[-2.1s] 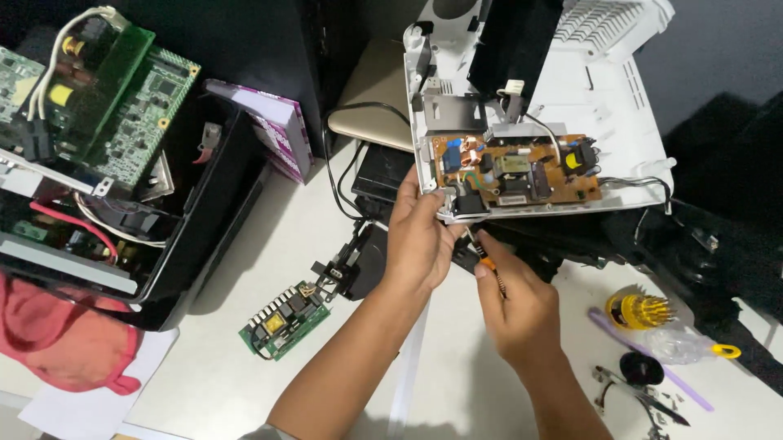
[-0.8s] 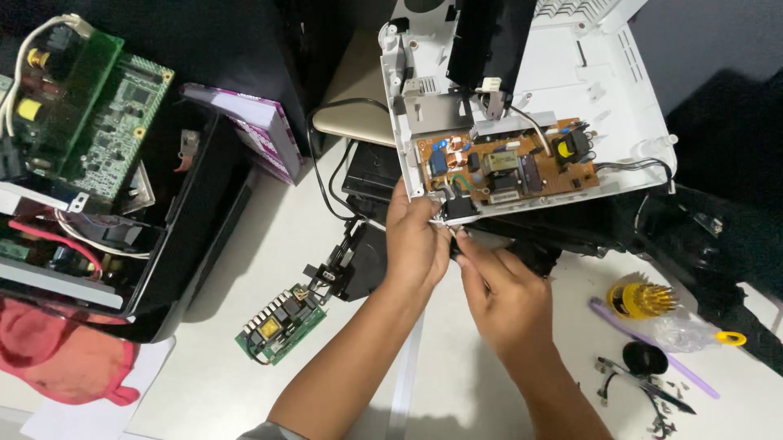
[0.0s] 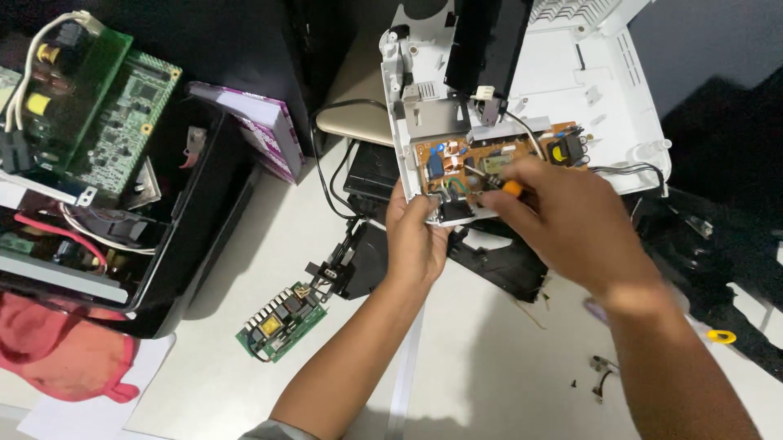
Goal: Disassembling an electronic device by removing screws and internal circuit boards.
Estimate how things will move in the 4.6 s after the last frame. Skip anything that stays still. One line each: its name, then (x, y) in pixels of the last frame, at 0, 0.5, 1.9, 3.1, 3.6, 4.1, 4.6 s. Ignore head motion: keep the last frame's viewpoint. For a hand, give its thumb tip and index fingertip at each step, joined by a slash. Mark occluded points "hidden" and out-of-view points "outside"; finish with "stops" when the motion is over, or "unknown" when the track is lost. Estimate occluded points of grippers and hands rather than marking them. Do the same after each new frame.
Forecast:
white plastic device casing: (529, 95) (526, 97) (525, 204) (525, 204) (523, 203) (521, 205) (524, 209)
brown power supply board with green underside: (489, 165) (520, 163) (474, 273) (483, 271) (484, 270) (478, 274) (466, 286)
long black plastic module: (489, 46) (479, 41) (539, 172) (530, 185) (524, 184) (547, 182) (553, 191)
orange and black screwdriver: (507, 186) (461, 173) hidden (445, 342) (478, 337) outside outside
left hand: (434, 203)/(425, 167) (429, 183)/(417, 165) (400, 280)/(396, 243) (399, 278)/(389, 247) (400, 276)/(390, 246) (392, 276)/(385, 246) (386, 277)/(379, 248)
right hand: (487, 197)/(499, 198) (450, 197)/(465, 166) (455, 340)/(461, 348) (445, 350)/(439, 337) (470, 347)/(472, 319) (475, 357)/(477, 334) (498, 301)/(525, 257)

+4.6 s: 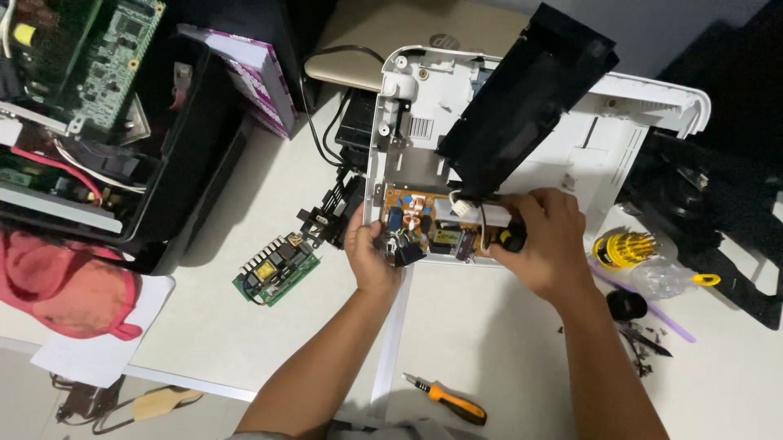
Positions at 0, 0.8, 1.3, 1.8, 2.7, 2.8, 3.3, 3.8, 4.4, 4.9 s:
white plastic device casing: (514, 156) (499, 150) (501, 138) (473, 27) (508, 56) (520, 70) (535, 98) (580, 117) (733, 241) (729, 140)
brown power supply board with green underside: (453, 227) (518, 217) (779, 192) (632, 301) (434, 344) (445, 351) (467, 394) stops
long black plastic module: (526, 104) (535, 80) (681, 56) (636, 236) (499, 268) (510, 298) stops
left hand: (377, 225)/(371, 198) (375, 212)/(375, 187) (377, 208)/(376, 179) (356, 125)/(350, 96) (354, 159)/(349, 125) (362, 168)/(359, 129) (384, 205)/(377, 164) (425, 225)/(421, 177) (616, 390)/(654, 307) (526, 230)/(553, 175)
right hand: (486, 246)/(513, 203) (583, 230)/(607, 188) (734, 244)/(740, 180) (658, 300)/(691, 235) (475, 320)/(466, 267) (478, 304)/(475, 267) (505, 218)/(511, 220) (506, 220)/(505, 215) (578, 210)/(569, 193) (566, 221)/(562, 202)

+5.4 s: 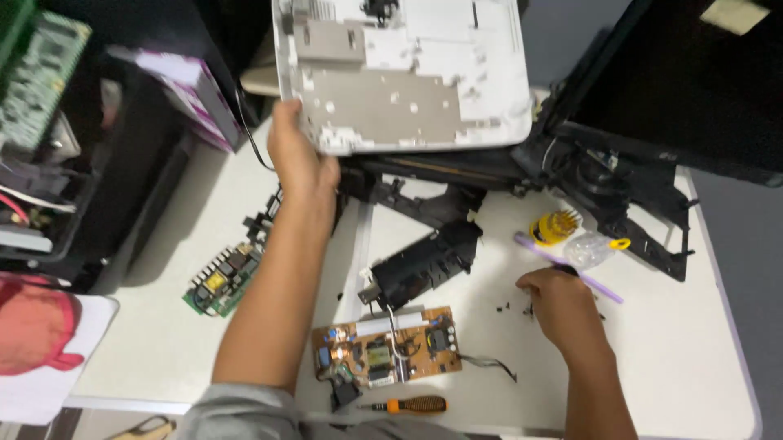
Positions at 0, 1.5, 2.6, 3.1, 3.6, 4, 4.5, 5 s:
brown power supply board with green underside: (387, 347) (387, 347) (399, 297) (402, 260) (406, 247) (430, 259) (411, 248) (420, 250)
long black plastic module: (422, 265) (440, 180) (448, 211) stops
orange and black screwdriver: (406, 405) (406, 405) (393, 370) (375, 351) (388, 352) (398, 353) (391, 341) (390, 339)
left hand: (299, 106)/(302, 102) (357, 221)/(370, 201) (405, 308)/(400, 271) (397, 295)/(401, 255) (399, 297)/(397, 252) (405, 290)/(409, 271) (402, 287)/(407, 265) (398, 282)/(405, 264)
right hand: (537, 293)/(519, 285) (445, 204)/(450, 154) (404, 370)/(406, 364) (388, 365)/(385, 354) (402, 352)/(401, 349) (413, 355)/(406, 347) (403, 351)/(402, 336) (401, 347)/(401, 333)

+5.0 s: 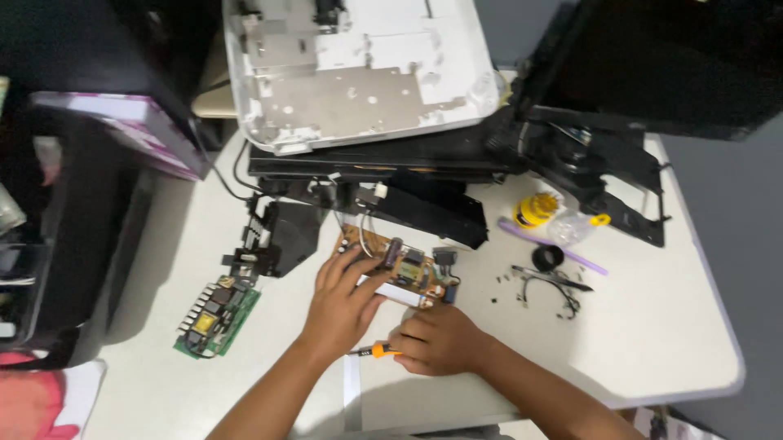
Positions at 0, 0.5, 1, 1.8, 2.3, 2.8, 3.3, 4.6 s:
orange and black screwdriver: (383, 350) (383, 347) (391, 329) (386, 334) stops
left hand: (383, 293)/(388, 274) (383, 294)/(388, 276) (378, 295)/(382, 278) (373, 298)/(372, 279) (368, 297)/(364, 280) (367, 297)/(365, 280) (370, 295)/(367, 277) (372, 299)/(369, 283)
right hand: (396, 355)/(393, 342) (395, 353)/(393, 339) (410, 348)/(407, 333) (431, 280)/(433, 255) (448, 293)/(435, 270) (456, 290)/(439, 264) (443, 286)/(432, 271) (463, 279)/(471, 262)

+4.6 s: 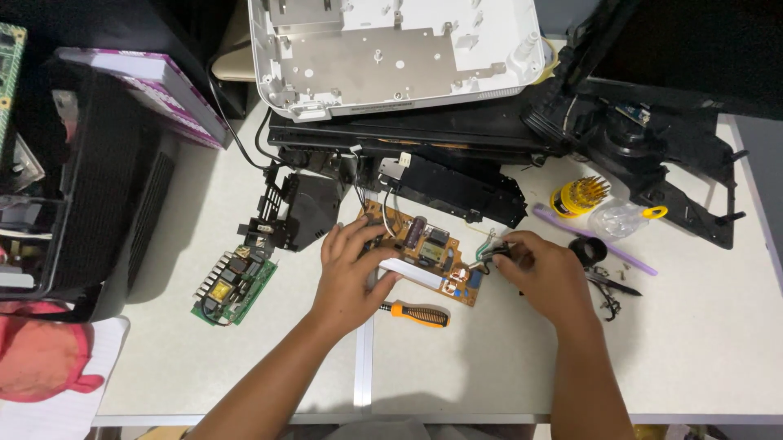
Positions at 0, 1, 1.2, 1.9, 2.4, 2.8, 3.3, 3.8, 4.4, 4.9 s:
brown power supply board with green underside: (423, 251) (419, 252) (419, 250) (417, 250) (418, 251) (418, 248) (430, 259) (440, 262) (432, 246) (426, 239)
left hand: (398, 273)/(396, 257) (395, 272)/(392, 255) (395, 272)/(391, 255) (394, 272)/(390, 255) (393, 271)/(390, 254) (395, 268)/(392, 252) (412, 260)/(409, 247) (390, 253)/(385, 212) (371, 236)/(366, 213) (367, 225)/(359, 203)
right hand: (497, 260)/(507, 242) (478, 274)/(475, 262) (475, 274)/(467, 271) (456, 300)/(468, 271) (460, 296)/(466, 268) (463, 296)/(467, 266) (453, 288)/(450, 260) (474, 260)/(496, 229) (510, 258)/(506, 220) (466, 287)/(509, 209)

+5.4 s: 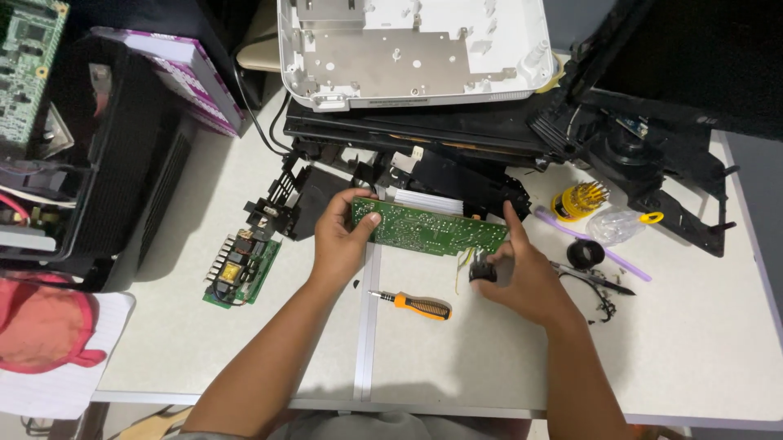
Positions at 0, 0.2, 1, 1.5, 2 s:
brown power supply board with green underside: (428, 231) (430, 234) (429, 240) (430, 241) (416, 245)
purple toothbrush: (595, 244) (595, 244) (592, 240) (566, 216) (457, 252)
left hand: (376, 214)/(367, 192) (377, 216)/(369, 194) (384, 221)/(375, 200) (383, 219)/(379, 204) (341, 214)/(374, 206)
right hand: (475, 286)/(510, 205) (477, 274)/(506, 204) (574, 236)/(577, 242) (572, 222)/(573, 212) (451, 258)/(412, 221)

